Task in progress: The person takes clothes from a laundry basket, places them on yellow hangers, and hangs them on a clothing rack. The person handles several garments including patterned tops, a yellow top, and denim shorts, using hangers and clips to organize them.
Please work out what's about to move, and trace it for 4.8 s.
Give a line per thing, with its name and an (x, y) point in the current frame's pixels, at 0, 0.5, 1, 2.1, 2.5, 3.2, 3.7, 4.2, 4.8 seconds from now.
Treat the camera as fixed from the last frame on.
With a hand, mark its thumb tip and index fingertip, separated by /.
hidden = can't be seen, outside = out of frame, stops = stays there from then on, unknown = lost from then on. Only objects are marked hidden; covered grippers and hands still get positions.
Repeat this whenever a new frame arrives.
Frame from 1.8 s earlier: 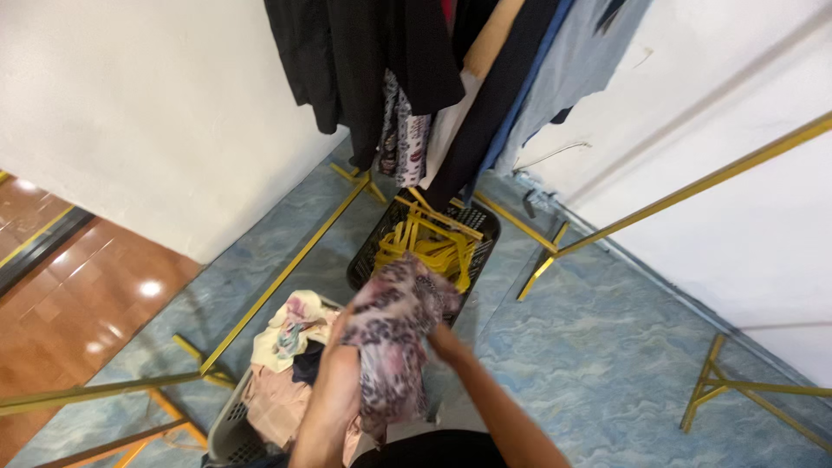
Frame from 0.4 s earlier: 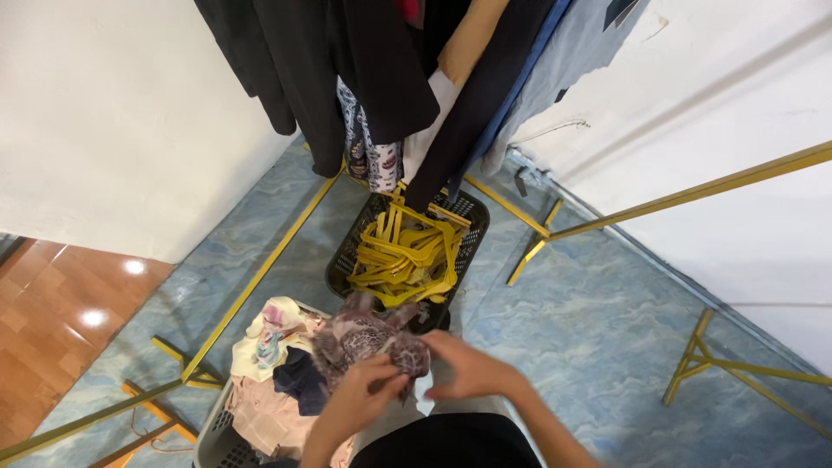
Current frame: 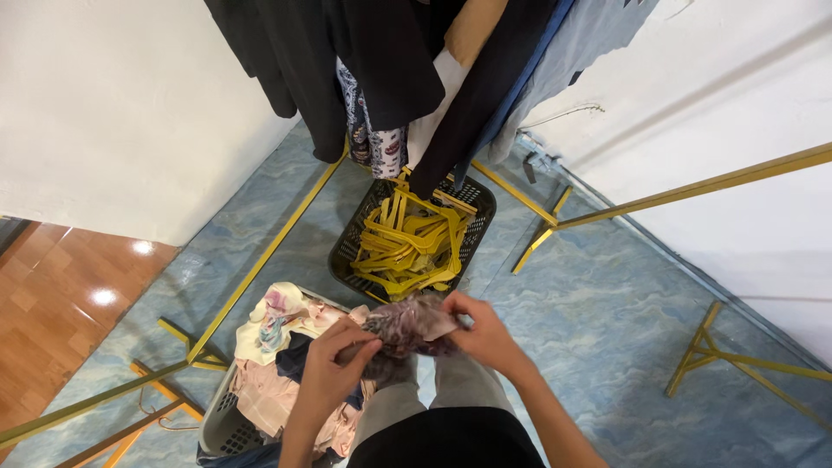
pink leopard-print blouse: (407, 328) (435, 296) (465, 260) (407, 271) (397, 325) (418, 304) (400, 281) (400, 294) (404, 312)
yellow hanger: hidden hidden hidden hidden hidden hidden (427, 267) (422, 258) (363, 317)
left hand: (380, 345)/(374, 338) (432, 325)/(435, 297) (443, 268)/(447, 244) (370, 332)/(378, 318) (316, 372)/(326, 322) (418, 353)/(438, 343) (418, 328)/(429, 317) (412, 352)/(423, 332) (399, 330)/(401, 311)
right hand: (442, 330)/(441, 314) (442, 324)/(445, 309) (499, 251)/(487, 227) (442, 251)/(446, 239) (482, 307)/(475, 296) (479, 297)/(477, 287) (443, 276)/(435, 258) (441, 265)/(450, 270) (443, 349)/(458, 335)

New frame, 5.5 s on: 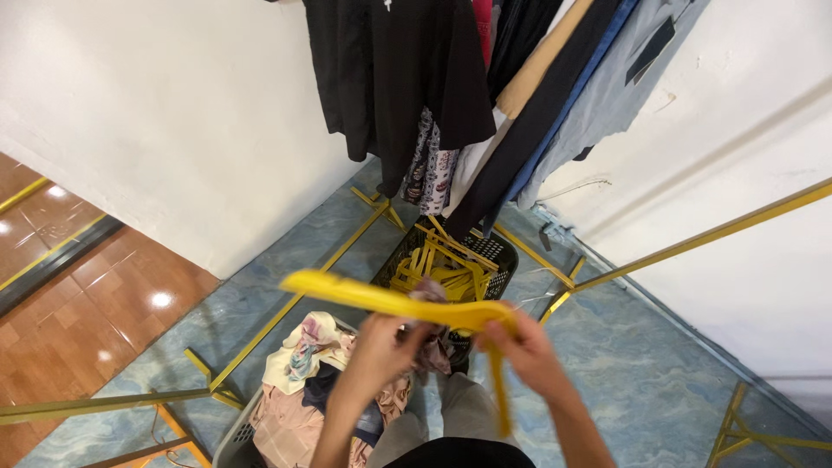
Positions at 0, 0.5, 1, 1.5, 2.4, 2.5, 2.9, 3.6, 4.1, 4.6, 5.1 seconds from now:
pink leopard-print blouse: (429, 331) (373, 301) (425, 272) (436, 237) (440, 290) (428, 295) (388, 310) (414, 371) (523, 359) (531, 405) (488, 406)
yellow hanger: (474, 315) (537, 312) (511, 275) (533, 236) (441, 254) (420, 263) (382, 291) (394, 346) (479, 368) (507, 387) (478, 372)
left hand: (422, 327)/(432, 306) (413, 297)/(436, 263) (524, 322)/(557, 273) (546, 246)/(524, 220) (420, 276)/(394, 263) (397, 286)/(373, 273) (348, 311)/(335, 301) (347, 365)/(329, 350) (480, 381)/(477, 378) (490, 410)/(482, 398) (396, 408)/(393, 378)
right hand: (494, 327)/(482, 319) (545, 320)/(540, 322) (510, 298)/(504, 287) (542, 253)/(514, 227) (505, 244)/(501, 238) (499, 250)/(497, 244) (478, 288)/(498, 287) (496, 342)/(515, 296) (490, 442)/(500, 376) (579, 395)/(575, 357) (573, 403)/(582, 389)

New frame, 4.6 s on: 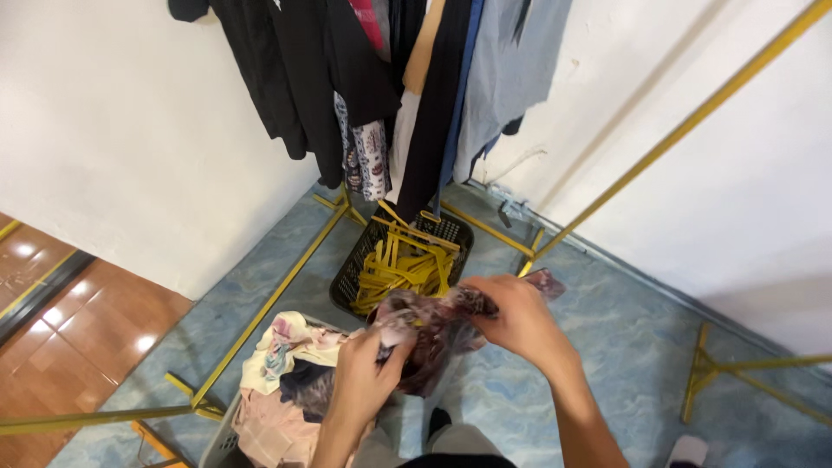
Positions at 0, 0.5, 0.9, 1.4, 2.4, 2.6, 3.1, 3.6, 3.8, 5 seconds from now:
pink leopard-print blouse: (435, 331) (370, 344) (292, 346) (229, 358) (190, 275) (155, 221) (111, 22) outside outside (295, 8)
yellow hanger: (413, 319) (385, 312) (322, 314) (305, 321) (301, 234) (267, 175) outside outside outside outside
left hand: (401, 342)/(395, 334) (325, 359)/(320, 332) (276, 349)/(279, 320) (252, 345)/(250, 309) (246, 264)/(236, 245) (199, 211)/(191, 192) (195, 68)/(162, 21) (268, 46)/(248, 12) (276, 62)/(260, 33) (357, 193)/(358, 187)
right hand: (477, 316)/(468, 282) (470, 322)/(474, 307) (447, 328)/(443, 305) (365, 341)/(373, 333) (330, 258)/(344, 235) (366, 219)/(371, 194) (332, 90)/(348, 83) outside outside (334, 119)/(332, 106)

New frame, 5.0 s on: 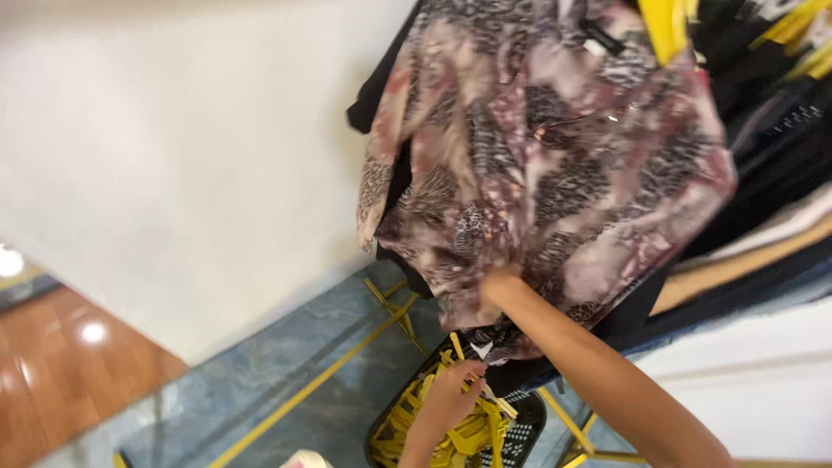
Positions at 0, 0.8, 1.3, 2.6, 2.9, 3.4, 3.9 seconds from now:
pink leopard-print blouse: (546, 175) (559, 193) (532, 191) (493, 275) stops
left hand: (485, 382)/(484, 368) (379, 378)/(382, 370) (425, 342)/(425, 329) outside outside outside outside
right hand: (488, 274)/(487, 251) (419, 148)/(423, 114) (473, 271)/(489, 238) outside outside outside outside

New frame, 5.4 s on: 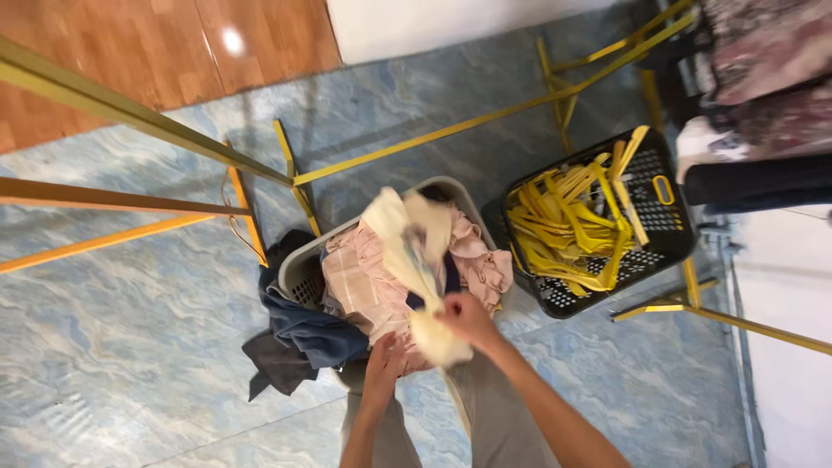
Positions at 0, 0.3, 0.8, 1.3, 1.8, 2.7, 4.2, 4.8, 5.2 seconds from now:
pale yellow printed top: (419, 266) (422, 412) outside outside outside outside (731, 414) (667, 329) (649, 324)
left hand: (401, 344)/(398, 334) (422, 368)/(429, 356) outside outside outside outside/(761, 401) (640, 371)/(632, 369) (584, 307)/(575, 305) (583, 311)/(587, 299)
right hand: (435, 319)/(453, 322) (425, 464)/(433, 443) (497, 453)/(496, 411) outside outside outside (636, 413)/(639, 411) (605, 367)/(607, 373) (593, 362)/(587, 351)

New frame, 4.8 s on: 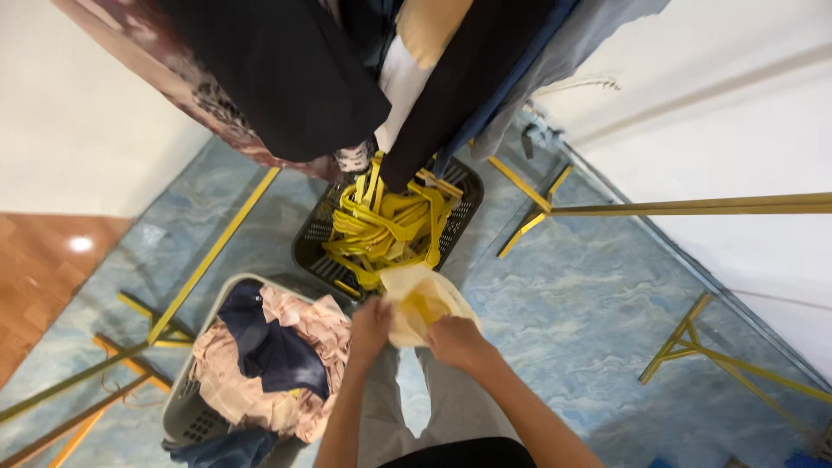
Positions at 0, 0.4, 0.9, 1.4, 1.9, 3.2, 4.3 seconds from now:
pale yellow printed top: (422, 306) (411, 313) (400, 293) (399, 302) (393, 320) outside outside
yellow hanger: hidden hidden (409, 261) (401, 253) (387, 270) (594, 403) outside
left hand: (390, 309)/(387, 309) (383, 317)/(381, 305) (405, 335)/(409, 329) (407, 354)/(408, 349) (367, 353)/(366, 343) outside outside
right hand: (431, 348)/(440, 348) (437, 339)/(431, 330) (426, 267)/(423, 259) (415, 250)/(420, 249) (420, 280)/(442, 287) (577, 414)/(577, 403) outside/(397, 448)

